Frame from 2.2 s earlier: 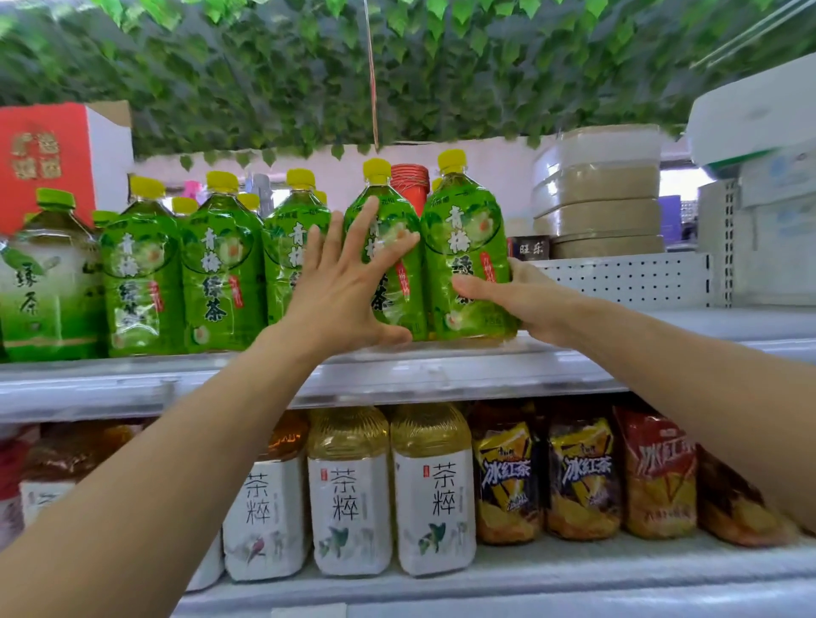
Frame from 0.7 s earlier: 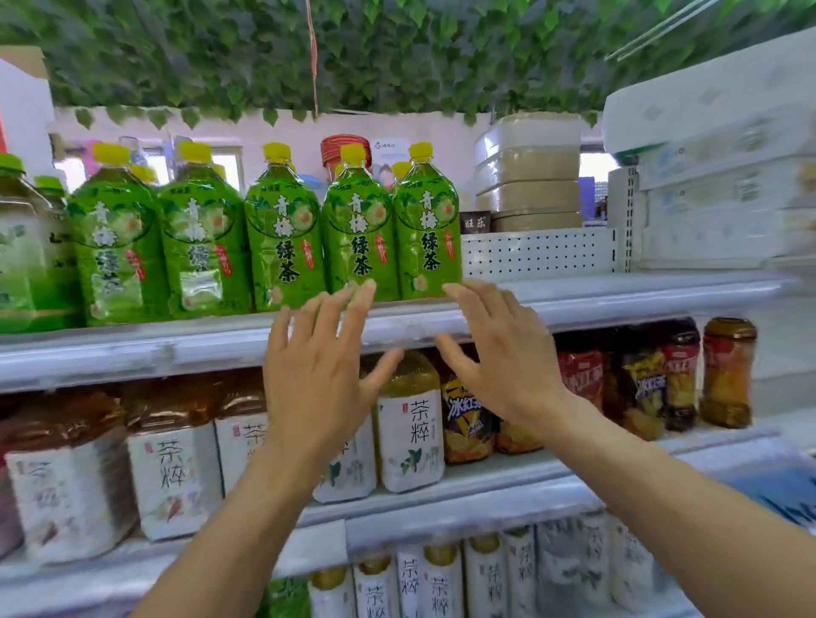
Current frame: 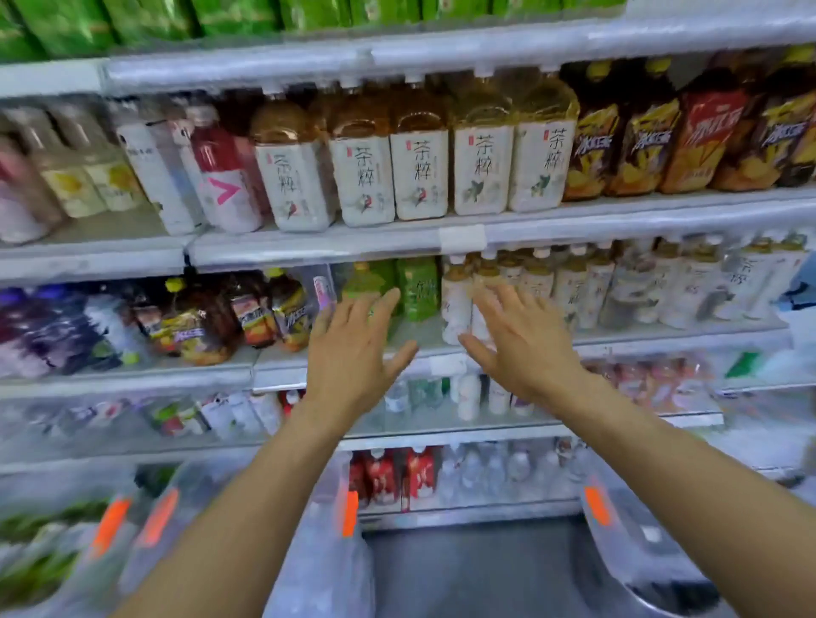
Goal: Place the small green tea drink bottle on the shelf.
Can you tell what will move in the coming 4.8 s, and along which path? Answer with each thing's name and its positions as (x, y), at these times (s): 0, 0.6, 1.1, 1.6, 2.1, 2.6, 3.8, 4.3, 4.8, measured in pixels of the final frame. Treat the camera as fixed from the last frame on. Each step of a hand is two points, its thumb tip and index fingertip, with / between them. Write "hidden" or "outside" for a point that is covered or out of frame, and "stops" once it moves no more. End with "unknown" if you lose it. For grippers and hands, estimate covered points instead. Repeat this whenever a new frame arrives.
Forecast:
small green tea bottle with green cap: hidden (65, 561) (65, 561) (65, 561) (65, 561) (29, 569) (52, 573) (378, 422) (619, 169)
small green tea bottle with green cap: hidden (29, 570) (29, 570) (29, 570) (29, 570) outside (27, 544) (280, 404) (527, 170)
left hand: (412, 341)/(389, 298) (175, 464)/(177, 427) (53, 546)/(59, 509) (10, 555)/(20, 533) (72, 518)/(58, 543) (20, 524)/(30, 523) (109, 428)/(127, 443) (339, 273)/(385, 288) (574, 45)/(569, 78)
right hand: (464, 339)/(473, 295) (230, 466)/(252, 429) (87, 533)/(118, 494) (38, 547)/(72, 522) (75, 514)/(107, 520) (37, 515)/(56, 519) (109, 431)/(107, 450) (419, 269)/(413, 306) (654, 35)/(631, 79)

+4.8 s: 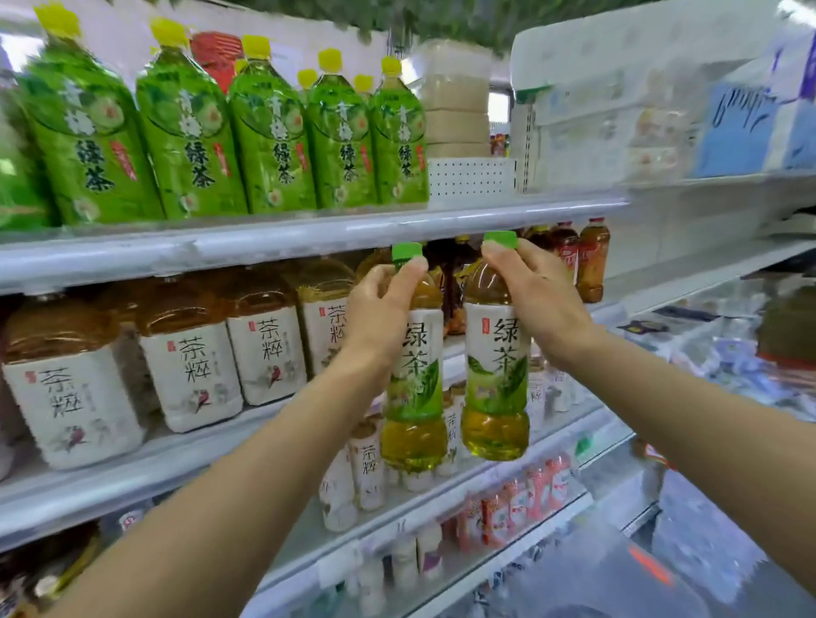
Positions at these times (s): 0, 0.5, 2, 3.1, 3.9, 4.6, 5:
small green tea bottle with green cap: (496, 349) (554, 196) (450, 146) (450, 141) (437, 145) (441, 143) (453, 146)
small green tea bottle with green cap: (413, 359) (474, 230) (456, 203) (524, 123) (470, 148) (468, 147) (477, 147)
left hand: (426, 246)/(420, 262) (467, 143)/(464, 169) (437, 124)/(441, 149) (479, 153)/(430, 131) (444, 189)/(409, 152) (463, 182)/(426, 145) (522, 222)/(491, 181)
right hand: (485, 239)/(475, 267) (535, 105)/(534, 133) (439, 188)/(433, 172) (497, 154)/(500, 140) (459, 181)/(456, 167) (472, 175)/(475, 157) (540, 218)/(531, 195)

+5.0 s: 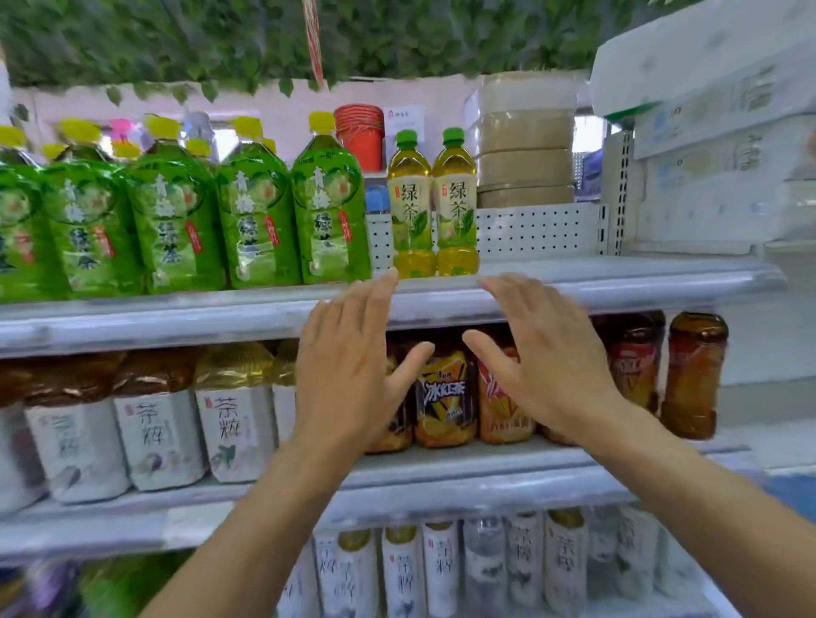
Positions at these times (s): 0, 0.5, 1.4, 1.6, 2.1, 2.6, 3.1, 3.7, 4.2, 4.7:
left hand: (428, 337)/(387, 272) outside/(136, 557) unknown
right hand: (470, 330)/(485, 287) outside/(259, 546) outside outside outside outside outside unknown

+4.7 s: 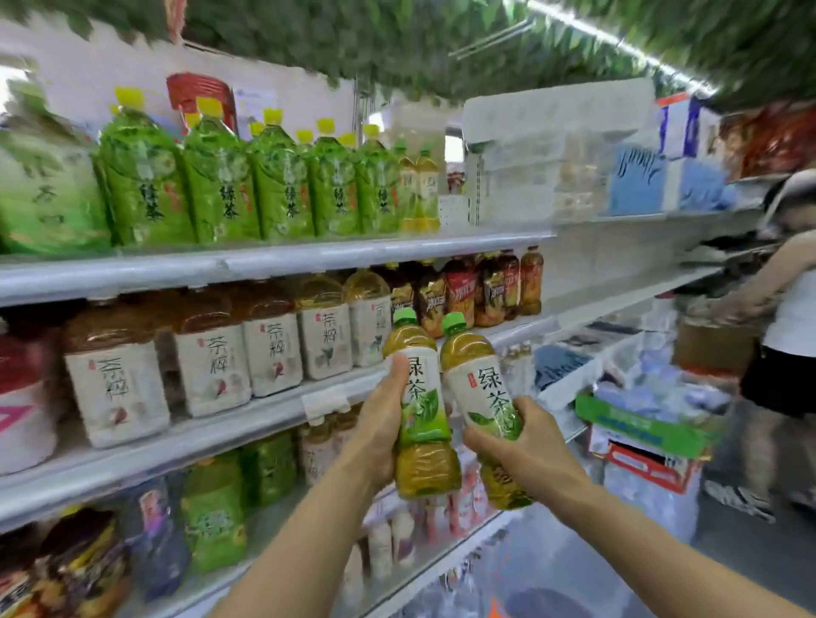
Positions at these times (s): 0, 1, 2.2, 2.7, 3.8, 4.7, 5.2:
small green tea bottle with green cap: (483, 408) (520, 211) (447, 186) (485, 179) (485, 179) (485, 179) hidden
small green tea bottle with green cap: (418, 403) (478, 219) (458, 204) (482, 176) (473, 186) (519, 182) hidden
left hand: (409, 356)/(435, 379) (486, 196)/(464, 206) (462, 179)/(448, 194) (479, 156)/(462, 159) (457, 209)/(456, 158) (485, 285)/(460, 262) (383, 474)/(326, 459)
right hand: (459, 434)/(486, 409) (514, 218)/(513, 216) (435, 201)/(441, 192) (479, 199)/(470, 196) (458, 208)/(457, 199) (505, 278)/(495, 264) (407, 445)/(389, 410)

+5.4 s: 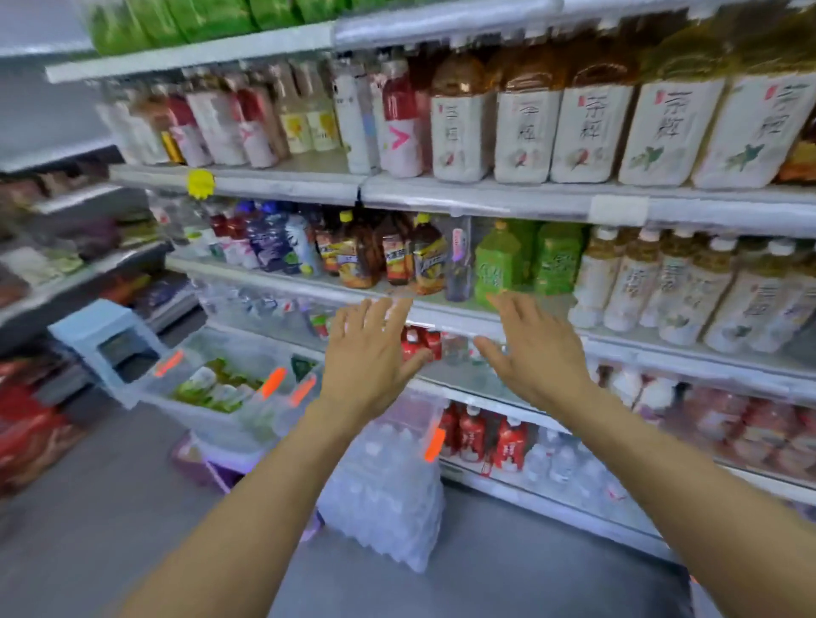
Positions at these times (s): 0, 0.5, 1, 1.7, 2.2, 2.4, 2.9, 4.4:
small green tea bottle with green cap: hidden hidden (267, 411) (267, 411) (266, 416) (256, 413) (222, 367) outside
small green tea bottle with green cap: hidden hidden (190, 378) (190, 378) (199, 388) (195, 389) (186, 350) outside
left hand: (426, 346)/(400, 309) (250, 361)/(239, 346) (188, 351)/(183, 339) (193, 387)/(193, 367) (198, 400)/(200, 373) (200, 394)/(202, 382) (192, 354)/(199, 353) outside
right hand: (478, 337)/(492, 296) (306, 360)/(321, 337) (229, 335)/(243, 321) (238, 404)/(261, 405) (244, 425)/(270, 424) (242, 404)/(263, 419) (196, 370)/(224, 377) outside

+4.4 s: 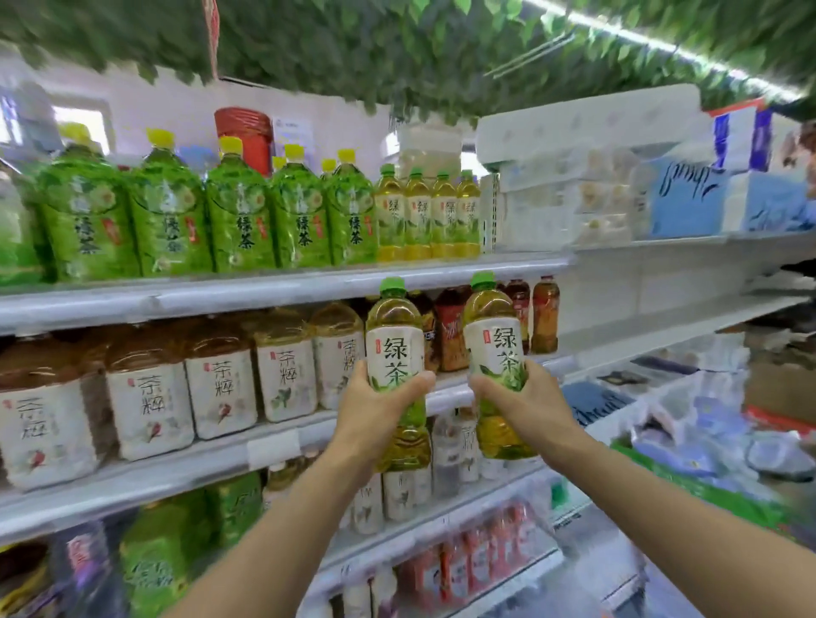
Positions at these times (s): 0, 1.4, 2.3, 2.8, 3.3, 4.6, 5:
small green tea bottle with green cap: (497, 364) (508, 207) (493, 214) (502, 210) (502, 210) (502, 210) hidden
small green tea bottle with green cap: (396, 372) (470, 227) (473, 232) (455, 164) (426, 203) (458, 205) hidden
left hand: (443, 373)/(403, 360) (484, 220)/(461, 226) (481, 225)/(465, 232) (469, 178)/(450, 174) (441, 214)/(407, 197) (468, 345)/(434, 316) (381, 482)/(323, 460)
right hand: (469, 378)/(491, 366) (492, 228)/(500, 220) (485, 246)/(490, 236) (455, 227)/(456, 217) (415, 254)/(413, 240) (492, 342)/(478, 324) (410, 454)/(393, 426)

